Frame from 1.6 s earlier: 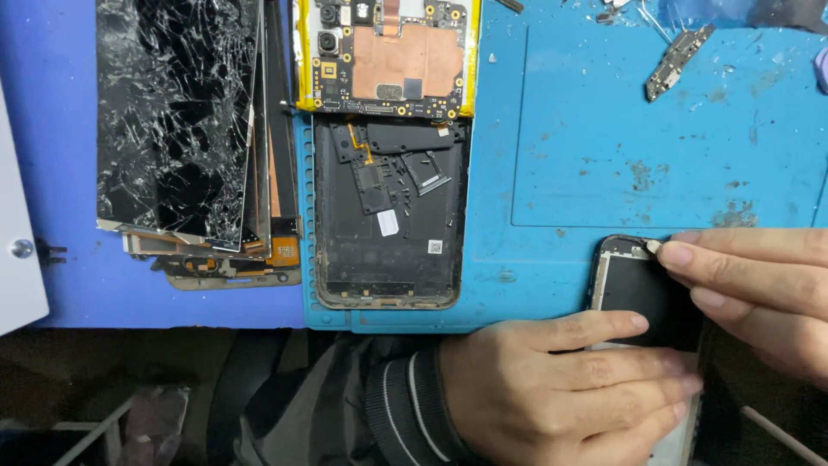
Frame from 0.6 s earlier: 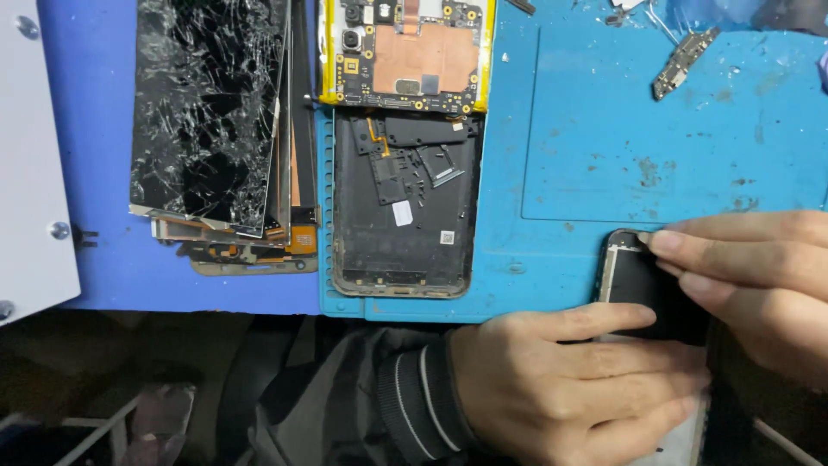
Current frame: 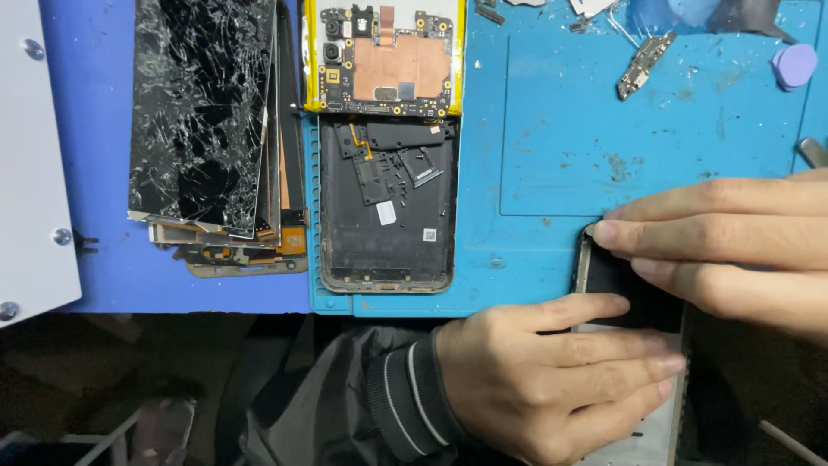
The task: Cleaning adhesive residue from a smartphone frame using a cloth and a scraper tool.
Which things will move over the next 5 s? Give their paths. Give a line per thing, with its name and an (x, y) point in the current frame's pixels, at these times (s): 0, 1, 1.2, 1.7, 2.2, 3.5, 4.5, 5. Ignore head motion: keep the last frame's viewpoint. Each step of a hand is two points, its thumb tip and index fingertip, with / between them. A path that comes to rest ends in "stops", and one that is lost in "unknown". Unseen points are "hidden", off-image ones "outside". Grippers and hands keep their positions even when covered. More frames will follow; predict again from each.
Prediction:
thin metal scraper tool: (591, 230) (595, 230) (592, 236) (608, 229) (654, 224) (601, 234) (751, 224) (745, 254)
left hand: (649, 386)/(666, 377) (646, 388)/(668, 374) (645, 384)/(672, 373) (636, 389)/(665, 374) (641, 388)/(652, 381) (636, 380)/(656, 372) (634, 392)/(649, 380) (651, 391)/(668, 382)
right hand: (658, 281)/(656, 283) (653, 290)/(655, 288) (651, 289)/(650, 295) (653, 294)/(656, 292) (710, 259)/(678, 240) (646, 293)/(657, 297) (750, 242)/(731, 205) (786, 265)/(743, 238)

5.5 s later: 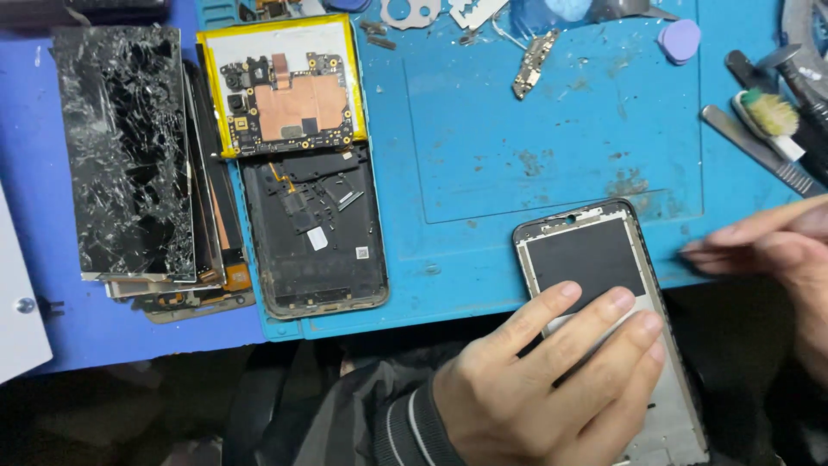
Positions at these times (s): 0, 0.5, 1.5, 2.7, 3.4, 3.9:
thin metal scraper tool: (737, 251) (773, 239) (538, 277) (541, 263) (545, 255) (542, 253)
left hand: (640, 352)/(653, 345) (600, 388)/(634, 344) (590, 344)/(604, 337) (596, 342)/(611, 325) (591, 339)/(603, 331) (593, 339)/(609, 326)
right hand: (780, 226)/(743, 234) (680, 251)/(729, 222) (587, 363)/(557, 309) (590, 350)/(560, 287) (601, 339)/(567, 285) (576, 336)/(569, 316)

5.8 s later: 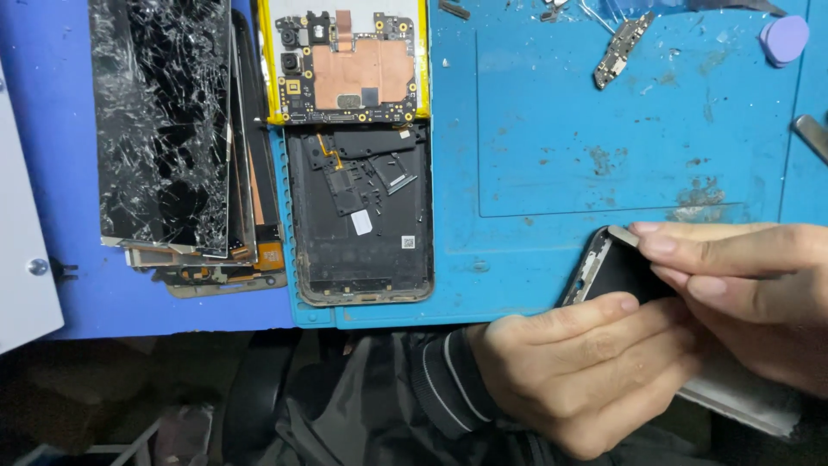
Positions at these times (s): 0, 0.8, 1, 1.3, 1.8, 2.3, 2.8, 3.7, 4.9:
thin metal scraper tool: (627, 237) (620, 238) (610, 241) (618, 239) (620, 238) (628, 236) (622, 239) (643, 248) (648, 245)
left hand: (675, 346)/(694, 335) (667, 347)/(690, 337) (672, 346)/(701, 331) (670, 344)/(692, 334) (668, 343)/(692, 330) (665, 347)/(688, 334) (668, 340)/(686, 334) (665, 353)/(684, 340) (668, 355)/(681, 348)
right hand: (703, 283)/(705, 260) (691, 280)/(703, 286) (679, 271)/(694, 300) (674, 279)/(707, 295) (698, 267)/(693, 283) (702, 267)/(689, 261) (698, 266)/(684, 262) (680, 315)/(682, 291) (670, 295)/(706, 297)

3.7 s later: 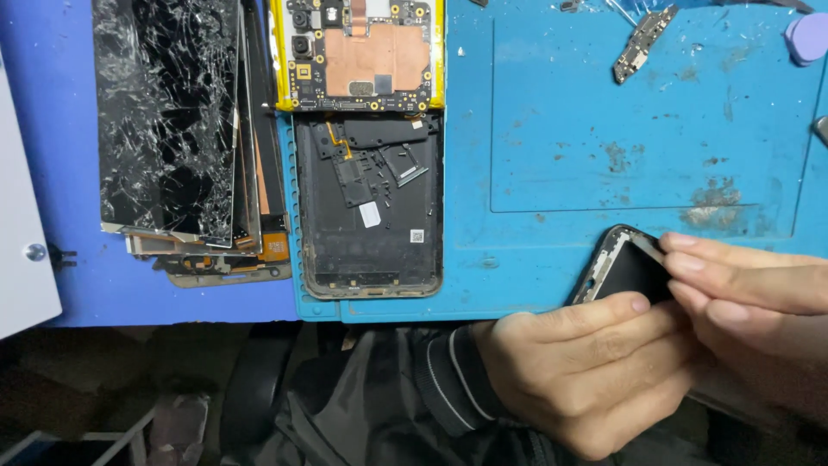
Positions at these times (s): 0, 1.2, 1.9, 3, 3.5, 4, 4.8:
black and silver smartphone frame: (692, 331) (700, 339) (696, 340) (701, 339) (706, 343) (703, 344) (707, 337)
thin metal scraper tool: (652, 250) (660, 247) (627, 234) (652, 244) (668, 249) (635, 242) (694, 245)
left hand: (679, 354)/(698, 341) (683, 356)/(695, 350) (686, 361)/(713, 342) (682, 359)/(703, 346) (693, 364)/(711, 352) (693, 371)/(722, 347) (694, 367)/(728, 346)
right hand: (686, 318)/(691, 293) (680, 297)/(717, 300) (694, 266)/(702, 276) (691, 306)/(727, 306) (712, 309)/(720, 293) (693, 304)/(732, 298) (754, 346)/(766, 315)

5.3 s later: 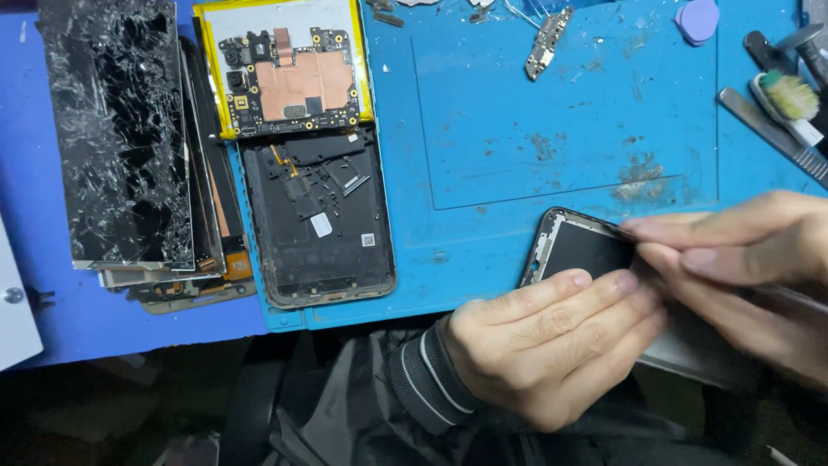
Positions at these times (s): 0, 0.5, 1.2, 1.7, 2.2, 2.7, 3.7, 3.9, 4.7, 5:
black and silver smartphone frame: (642, 298) (646, 303) (598, 288) (583, 287) (573, 281) (559, 284) (558, 294) (560, 294) (594, 289) (595, 297)
thin metal scraper tool: (629, 233) (796, 256) (629, 239) (622, 248) (569, 235) (518, 228) (520, 229) (523, 228) (676, 254) (682, 258)
left hand: (634, 332)/(664, 306) (637, 335)/(661, 314) (589, 319)/(612, 296) (574, 307)/(599, 292) (573, 309)/(593, 294) (563, 312)/(583, 295) (560, 318)/(574, 303) (562, 321)/(577, 302) (586, 316)/(605, 299) (585, 318)/(612, 302)
right hand: (664, 261)/(691, 257) (674, 222)/(693, 220) (686, 286)/(701, 294) (679, 283)/(677, 292) (641, 286)/(633, 259) (598, 297)/(585, 281) (554, 284)/(570, 283) (567, 273)/(555, 271) (749, 289)/(708, 275) (749, 311)/(743, 309)

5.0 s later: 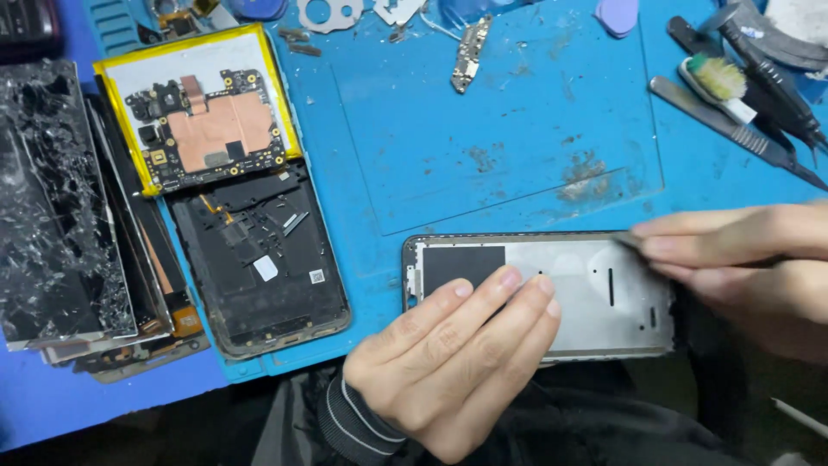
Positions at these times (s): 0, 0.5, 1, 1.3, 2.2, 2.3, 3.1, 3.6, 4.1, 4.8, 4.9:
thin metal scraper tool: (629, 241) (669, 240) (628, 244) (655, 242) (647, 244) (613, 243) (619, 243) (659, 244) (638, 246) (609, 245) (664, 241)
right hand: (697, 285)/(689, 285) (702, 289)/(722, 294) (722, 289)/(673, 274) (719, 284)/(733, 296) (708, 274)/(705, 292) (686, 277)/(693, 299) (691, 286)/(708, 300) (732, 277)/(735, 293) (718, 280)/(697, 284) (684, 278)/(691, 296) (717, 277)/(724, 286)

